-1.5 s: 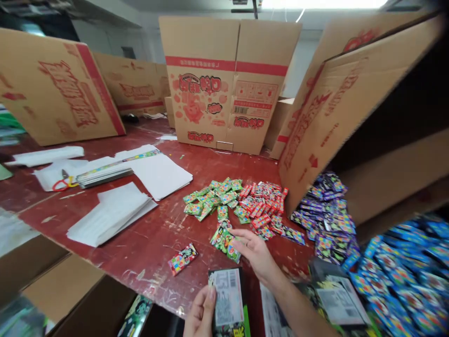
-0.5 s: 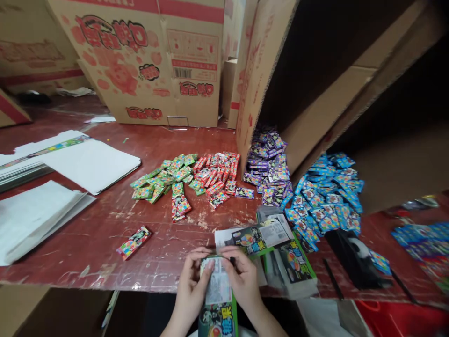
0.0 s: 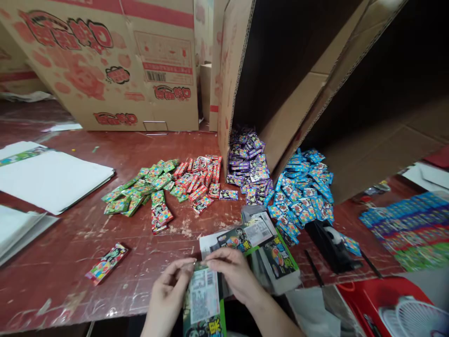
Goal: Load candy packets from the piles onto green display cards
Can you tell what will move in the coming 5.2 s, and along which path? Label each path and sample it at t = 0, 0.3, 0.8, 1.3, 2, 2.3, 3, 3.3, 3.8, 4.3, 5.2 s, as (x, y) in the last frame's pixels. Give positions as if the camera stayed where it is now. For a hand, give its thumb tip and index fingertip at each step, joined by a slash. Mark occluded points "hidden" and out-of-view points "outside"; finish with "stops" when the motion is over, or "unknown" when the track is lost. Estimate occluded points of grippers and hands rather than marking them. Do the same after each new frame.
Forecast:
green and black display card pouch: (204, 307) (191, 316) (156, 304) (146, 297) (126, 309) stops
green and black display card pouch: (246, 236) (246, 236) (244, 237) (236, 224) (231, 213) stops
white sheet of oval stickers: (213, 245) (213, 245) (213, 245) (213, 245) (225, 271) (200, 249) (199, 260) (199, 267) (210, 264) (205, 276) (200, 271)
dark round plastic weight: hidden hidden (222, 255) (222, 255) (222, 259) (237, 246) hidden hidden hidden hidden hidden
left hand: (194, 266)/(194, 263) (203, 275)/(202, 271) (161, 257)/(155, 255) (170, 251)/(167, 242) (208, 263)/(213, 238) (191, 246)/(189, 244) (183, 259)/(177, 272) (180, 259)/(175, 269) (206, 256)/(205, 230) (203, 252)/(207, 244) (184, 246)/(179, 266)
right hand: (207, 262)/(207, 259) (214, 267)/(210, 269) (240, 259)/(225, 234) (232, 246)/(223, 210) (228, 270)/(216, 250) (237, 256)/(231, 235) (209, 235)/(217, 239) (216, 233)/(225, 240) (213, 244)/(217, 249) (216, 238)/(214, 235) (226, 228)/(229, 241)

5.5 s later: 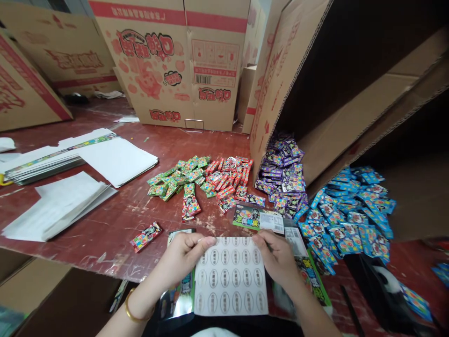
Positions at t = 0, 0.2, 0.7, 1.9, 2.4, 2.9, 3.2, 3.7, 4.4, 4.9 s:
green and black display card pouch: (180, 286) (180, 286) (180, 286) (180, 286) (180, 286) (180, 286) (180, 286) (169, 281) (174, 324) (203, 322)
white sheet of oval stickers: (231, 276) (230, 279) (223, 273) (245, 271) (244, 271) (242, 271) (231, 275) stops
dark round plastic weight: hidden hidden (258, 259) (240, 269) stops
left hand: (215, 240)/(199, 259) (215, 239)/(206, 251) (212, 247)/(205, 258) (229, 246)/(226, 250) (229, 249)/(226, 250) (229, 249)/(226, 251) (231, 248)/(227, 251) (170, 290)/(160, 300) (208, 282)/(203, 262) (232, 279)/(224, 267)
right hand: (256, 235)/(260, 252) (258, 238)/(260, 253) (256, 260)/(254, 249) (264, 245)/(261, 251) (265, 246)/(264, 253) (266, 244)/(261, 241) (268, 246)/(272, 231) (213, 258)/(221, 226) (217, 262)/(232, 225) (231, 258)/(233, 223)

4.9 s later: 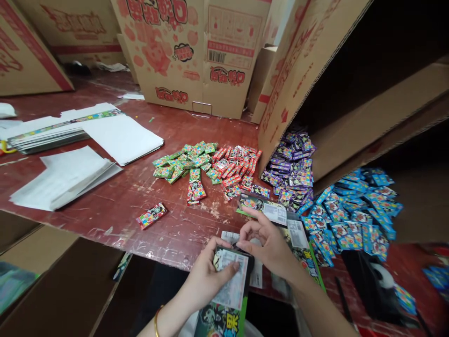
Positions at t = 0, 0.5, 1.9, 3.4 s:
green and black display card pouch: (224, 300) (226, 303) (229, 286) (225, 299)
left hand: (239, 262)/(230, 250) (229, 252)/(232, 252) (221, 273)/(217, 245) (227, 249)/(228, 257)
right hand: (239, 243)/(242, 210) (239, 250)/(236, 220) (244, 249)/(256, 220) (248, 255)/(252, 232)

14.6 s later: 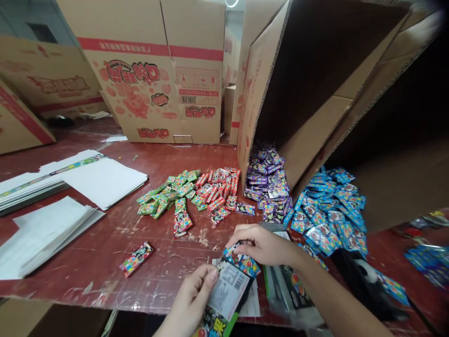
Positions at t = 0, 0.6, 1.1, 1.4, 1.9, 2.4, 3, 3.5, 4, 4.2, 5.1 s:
green and black display card pouch: (223, 301) (202, 285) (192, 269) (203, 294) (212, 294) (150, 303) (182, 295) (185, 297) (168, 287) (160, 281) (203, 290)
purple candy packet: (246, 209) (246, 209) (243, 219) (243, 236) (221, 253) hidden hidden hidden hidden hidden hidden
red candy packet: (183, 221) (183, 221) (183, 221) (183, 221) (183, 221) (179, 222) (215, 225) (199, 240) hidden hidden hidden
green candy packet: (180, 205) (180, 205) (180, 205) (180, 205) (180, 205) (180, 205) (180, 205) (180, 205) (180, 205) (179, 207) (233, 230)
left hand: (218, 273)/(219, 289) (194, 265)/(199, 272) (185, 253)/(189, 258) (205, 264)/(205, 275) (209, 261)/(211, 275) (144, 269)/(152, 270) (177, 262)/(182, 270) (181, 262)/(185, 270) (159, 263)/(167, 265) (148, 265)/(156, 265) (193, 262)/(200, 263)
right hand: (236, 252)/(227, 254) (225, 226)/(221, 231) (244, 224)/(241, 208) (241, 229)/(244, 222) (224, 254)/(223, 248) (169, 228)/(176, 213) (205, 220)/(207, 220) (198, 238)/(195, 229) (187, 215)/(187, 216) (174, 202)/(179, 198) (233, 219)/(228, 223)

